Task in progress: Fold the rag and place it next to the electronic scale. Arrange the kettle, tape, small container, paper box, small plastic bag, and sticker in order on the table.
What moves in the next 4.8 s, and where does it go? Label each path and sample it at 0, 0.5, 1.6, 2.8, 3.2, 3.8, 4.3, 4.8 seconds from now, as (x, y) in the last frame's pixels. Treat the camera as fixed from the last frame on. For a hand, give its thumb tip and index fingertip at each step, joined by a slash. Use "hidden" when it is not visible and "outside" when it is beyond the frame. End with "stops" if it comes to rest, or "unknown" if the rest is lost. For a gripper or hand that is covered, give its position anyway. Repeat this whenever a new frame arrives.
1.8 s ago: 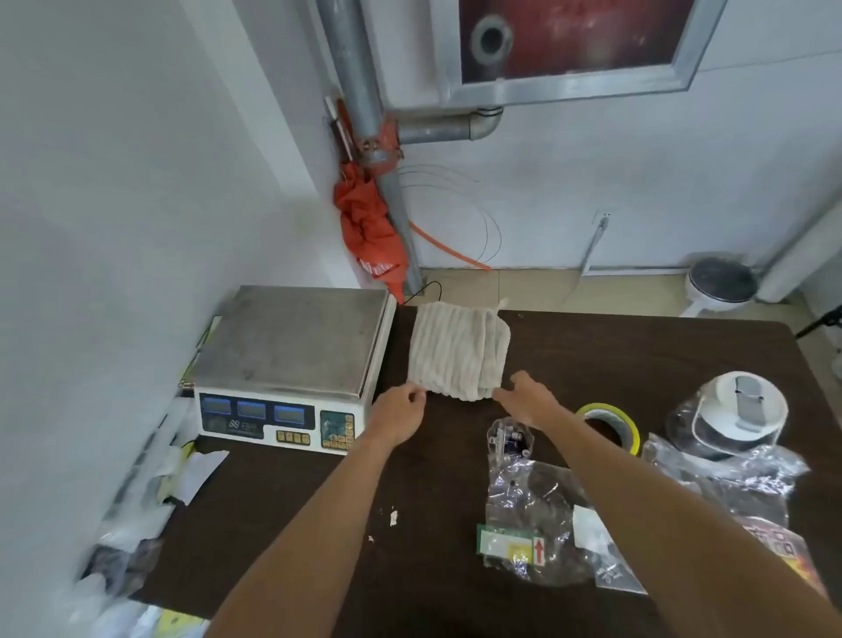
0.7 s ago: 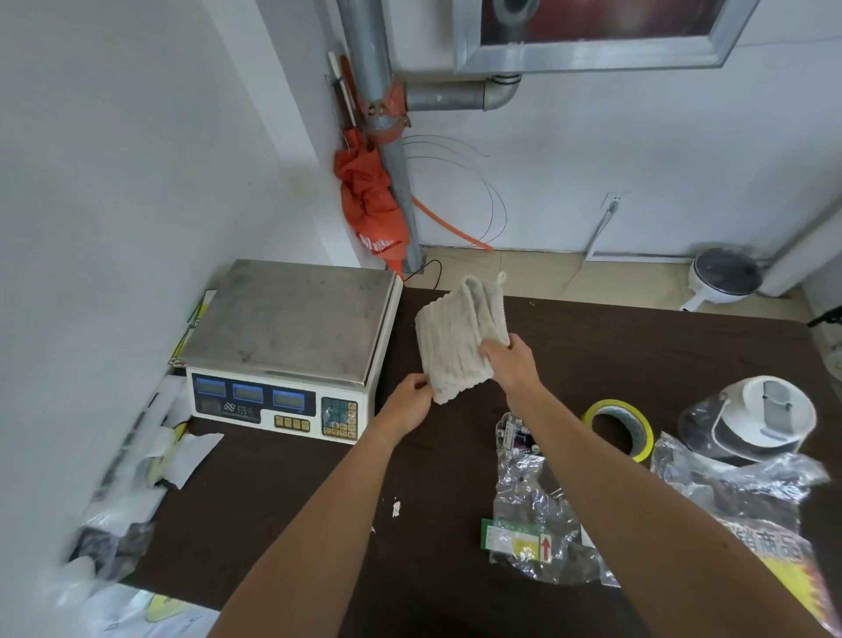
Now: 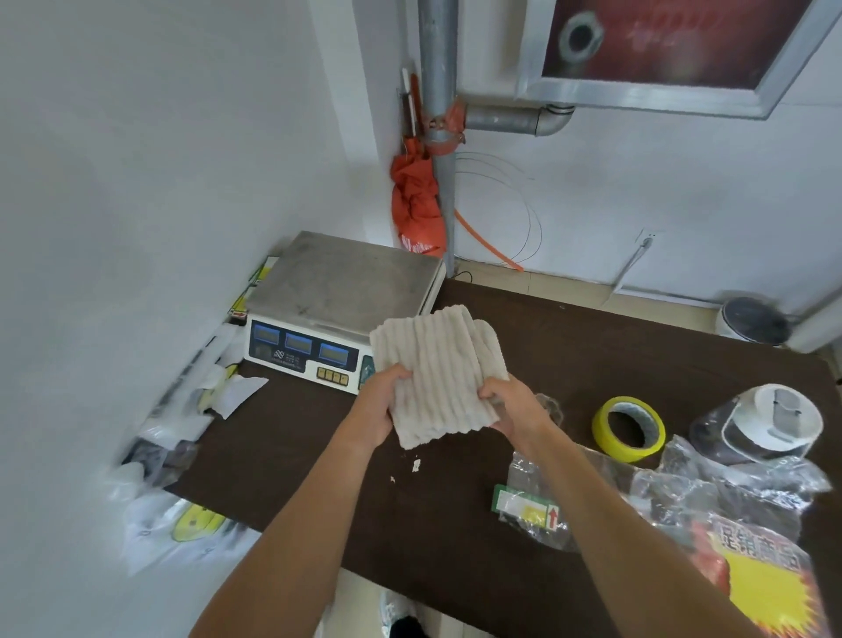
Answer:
off-white folded rag: (438, 375) (354, 411) (280, 432) (271, 427) stops
clear kettle with white lid: (760, 430) (760, 430) (760, 430) (760, 430) (760, 430) (757, 414) (731, 387) (613, 336)
left hand: (415, 378)/(416, 369) (320, 414)/(331, 399) (254, 409)/(251, 390) (497, 351)/(503, 357) (632, 378)/(639, 386) (781, 421)/(782, 409) (749, 398)/(733, 377) (615, 334)/(593, 317)
right hand: (477, 394)/(471, 376) (359, 396)/(372, 387) (300, 426)/(318, 421) (545, 381)/(559, 381) (701, 397)/(724, 379) (812, 433)/(831, 427) (774, 397)/(792, 388) (650, 345)/(663, 327)

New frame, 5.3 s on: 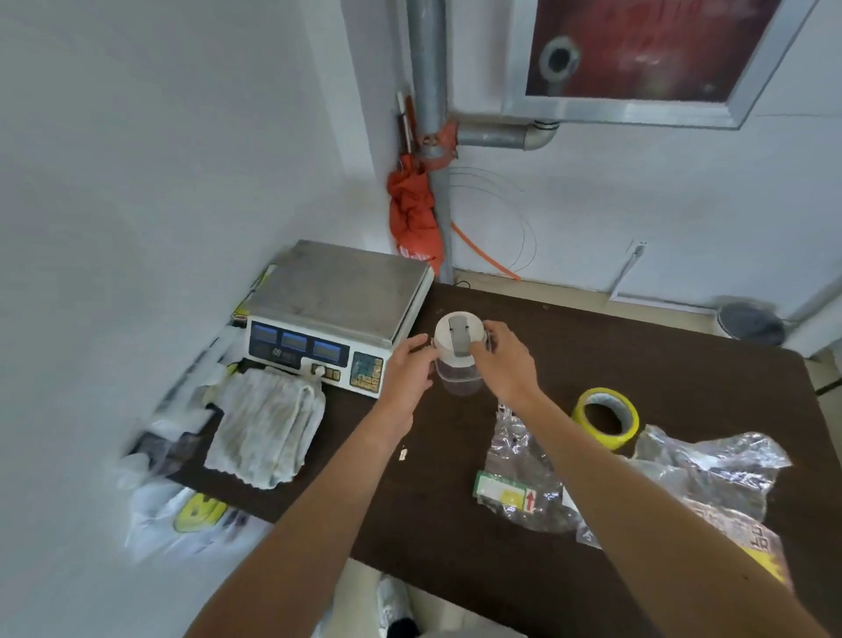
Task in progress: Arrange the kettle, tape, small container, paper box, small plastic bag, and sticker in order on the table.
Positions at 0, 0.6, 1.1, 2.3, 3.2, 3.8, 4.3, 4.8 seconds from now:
clear kettle with white lid: (459, 350) (349, 395) (335, 393) stops
yellow tape roll: (605, 418) (605, 418) (605, 418) (605, 418) (604, 418) (603, 403) (544, 355) (428, 401)
left hand: (438, 349)/(432, 337) (318, 403)/(315, 391) (307, 405)/(303, 392) (470, 353)/(475, 328) (593, 406)/(581, 394) (582, 394)/(585, 388) (528, 355)/(520, 342) (411, 412)/(416, 418)
right hand: (472, 340)/(482, 322) (357, 387)/(367, 369) (343, 388)/(348, 370) (525, 361)/(535, 352) (630, 427)/(642, 420) (633, 411)/(637, 410) (568, 358)/(575, 352) (445, 394)/(449, 386)

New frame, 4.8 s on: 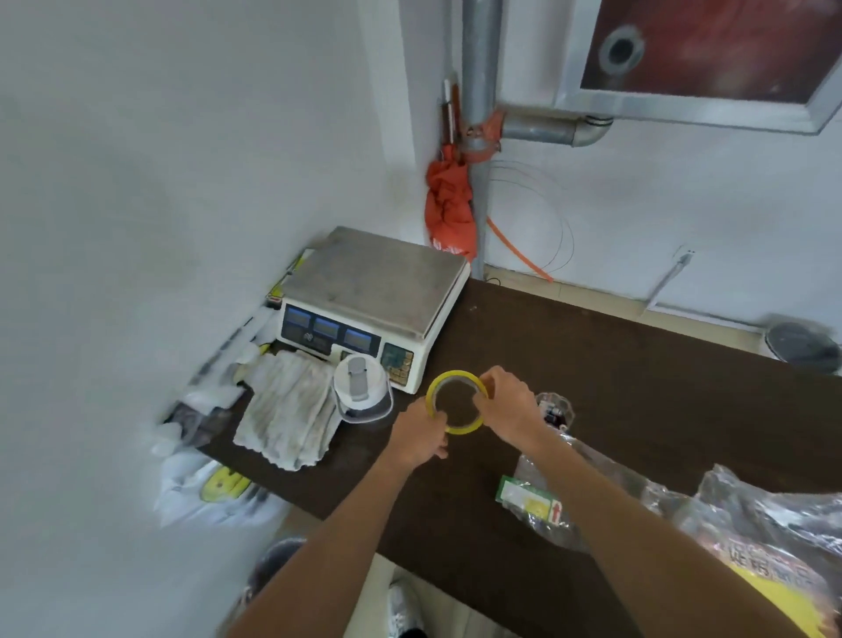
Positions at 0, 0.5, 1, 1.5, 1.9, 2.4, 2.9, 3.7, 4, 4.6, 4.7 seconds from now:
yellow tape roll: (457, 401) (400, 466) (353, 467) stops
small clear container of clips: (554, 412) (554, 412) (554, 412) (554, 412) (554, 412) (554, 412) (547, 413) (534, 401) (494, 387) (429, 406) (428, 409)
left hand: (439, 411)/(443, 417) (377, 485)/(386, 503) (326, 484)/(337, 500) (331, 475)/(332, 479) (327, 472)/(315, 479) (436, 437)/(434, 444) (534, 421)/(528, 409) (528, 425)/(541, 416) (481, 417)/(489, 396) (413, 437)/(421, 414) (411, 439)/(421, 416)
right hand: (474, 396)/(479, 388) (416, 455)/(417, 449) (368, 455)/(366, 457) (365, 455)/(368, 453) (366, 452)/(372, 447) (465, 401)/(464, 405) (573, 416)/(586, 406) (556, 410)/(552, 406) (513, 397)/(516, 378) (439, 416)/(448, 395) (436, 418)/(446, 396)

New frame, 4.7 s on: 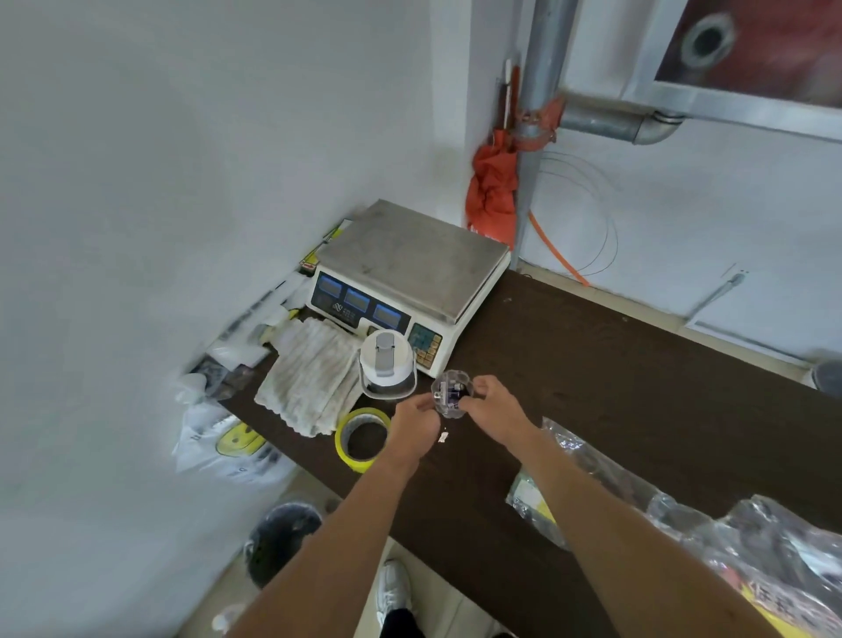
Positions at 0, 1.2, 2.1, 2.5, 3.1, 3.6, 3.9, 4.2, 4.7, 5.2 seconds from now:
long clear plastic bag with white label: (612, 497) (612, 497) (607, 514) (606, 506) (629, 446) (622, 448) stops
left hand: (433, 421)/(445, 399) (465, 422)/(476, 426) (553, 482)/(544, 476) (541, 466)/(540, 469) (562, 418)/(561, 414) (522, 439)/(517, 425) (523, 485)/(516, 468) (525, 490)/(519, 465) (522, 494)/(523, 467) (522, 504)/(523, 477)
right hand: (462, 403)/(474, 383) (482, 400)/(506, 378) (643, 486)/(654, 472) (646, 486)/(656, 463) (654, 476)/(671, 443) (577, 504)/(578, 497) (568, 514)/(575, 490) (569, 519)/(582, 496) (556, 527)/(576, 502) (550, 539)/(565, 513)

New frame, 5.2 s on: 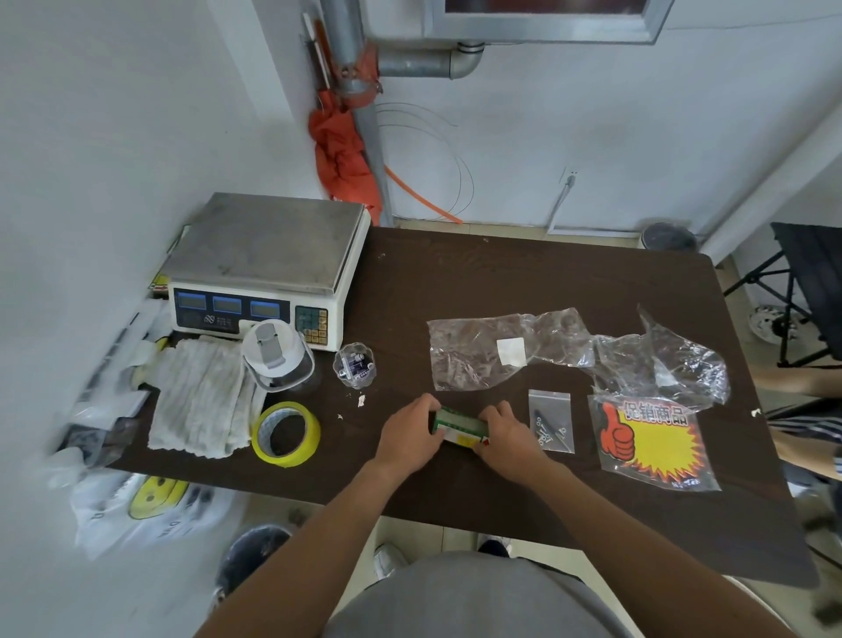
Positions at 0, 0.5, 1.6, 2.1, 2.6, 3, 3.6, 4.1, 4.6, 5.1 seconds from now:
green and yellow paper box: (459, 429) (448, 437) (428, 436) (351, 426) (346, 414) stops
small zip bag of screws: (551, 421) (551, 421) (551, 421) (551, 421) (551, 421) (551, 421) (551, 421) (550, 419) (533, 427) (464, 440)
left hand: (443, 427)/(438, 404) (431, 441)/(432, 425) (415, 448)/(411, 440) (352, 442)/(349, 449) (346, 428)/(347, 436) (338, 437)/(338, 440) (374, 422)/(373, 417) (486, 415)/(490, 417) (494, 433)/(499, 435) (454, 446)/(462, 448)
right hand: (475, 444)/(480, 419) (466, 448)/(466, 430) (448, 425)/(451, 413) (395, 434)/(404, 418) (423, 431)/(431, 420) (426, 430)/(434, 420) (445, 424)/(455, 413) (545, 412)/(564, 413) (527, 423)/(544, 422) (462, 444)/(468, 444)

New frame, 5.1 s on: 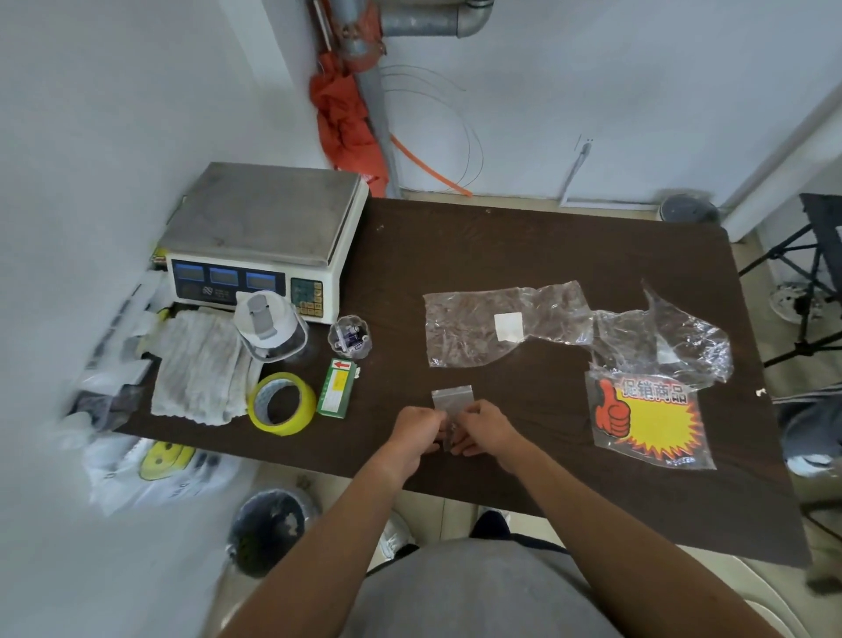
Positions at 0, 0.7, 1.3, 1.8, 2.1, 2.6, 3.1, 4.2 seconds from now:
small zip bag of screws: (454, 413) (367, 411) (336, 452) (341, 441) (343, 442) (333, 439) stops
left hand: (445, 418)/(452, 421) (356, 421)/(361, 420) (311, 463)/(314, 469) (295, 458)/(301, 457) (310, 449)/(313, 457) (358, 439)/(366, 442) (415, 411)/(419, 408) (583, 413)/(583, 408)
right hand: (453, 417)/(459, 417) (379, 412)/(393, 422) (355, 454)/(351, 445) (359, 434)/(367, 420) (367, 434)/(373, 423) (405, 434)/(404, 423) (457, 414)/(457, 406) (696, 443)/(703, 434)

